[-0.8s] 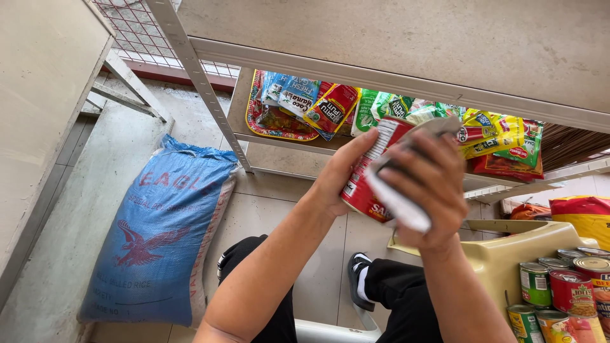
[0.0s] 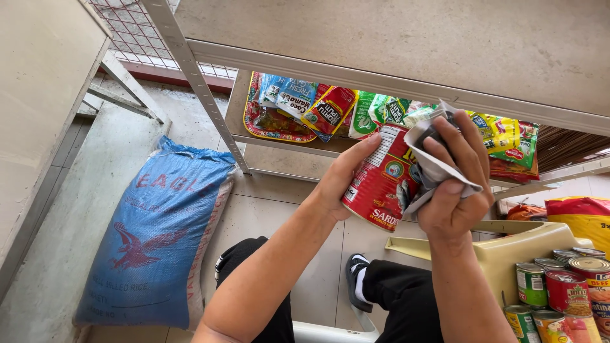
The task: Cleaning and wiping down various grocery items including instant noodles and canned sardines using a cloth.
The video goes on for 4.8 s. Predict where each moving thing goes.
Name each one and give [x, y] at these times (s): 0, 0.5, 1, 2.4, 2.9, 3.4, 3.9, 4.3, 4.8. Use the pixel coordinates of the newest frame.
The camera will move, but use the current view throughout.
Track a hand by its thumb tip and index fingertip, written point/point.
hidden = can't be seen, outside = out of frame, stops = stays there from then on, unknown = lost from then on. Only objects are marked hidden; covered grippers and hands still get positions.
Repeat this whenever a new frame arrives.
red Mega sardines can: [386, 177] [373, 161] [384, 158] [383, 178] [384, 180] [379, 157] [393, 172] [376, 147] [379, 159]
gray and white cloth: [435, 162] [387, 190] [386, 192] [412, 171] [424, 171] [384, 225] [443, 162] [384, 204] [404, 163]
left hand: [372, 135]/[402, 140] [359, 127]/[396, 139] [366, 132]/[405, 141] [371, 137]/[406, 140] [372, 136]/[409, 143] [357, 125]/[397, 131] [377, 135]/[407, 135] [346, 121]/[388, 126] [356, 126]/[390, 128]
right hand: [448, 185]/[418, 144] [365, 219]/[358, 195] [407, 245]/[375, 193] [425, 202]/[401, 158] [398, 192]/[407, 153] [384, 248]/[368, 200] [453, 189]/[433, 135] [371, 235]/[360, 203] [414, 189]/[397, 152]

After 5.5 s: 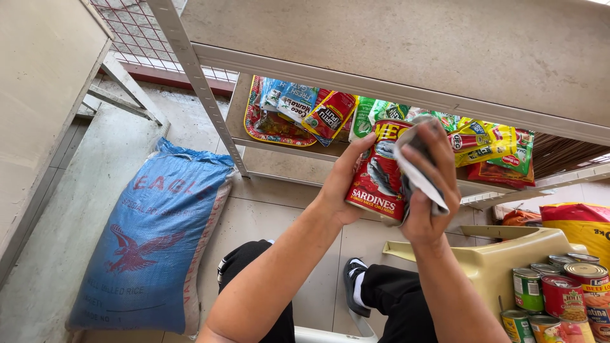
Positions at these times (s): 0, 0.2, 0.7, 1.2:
red Mega sardines can: [386, 170] [380, 156] [397, 177] [380, 160]
gray and white cloth: [420, 167] [379, 211] [445, 164] [398, 179]
left hand: [369, 134]/[402, 136] [358, 129]/[398, 137] [385, 150]/[404, 153] [358, 136]/[397, 143]
right hand: [418, 182]/[409, 146] [382, 239]/[365, 203] [443, 186]/[431, 139] [397, 217]/[375, 176]

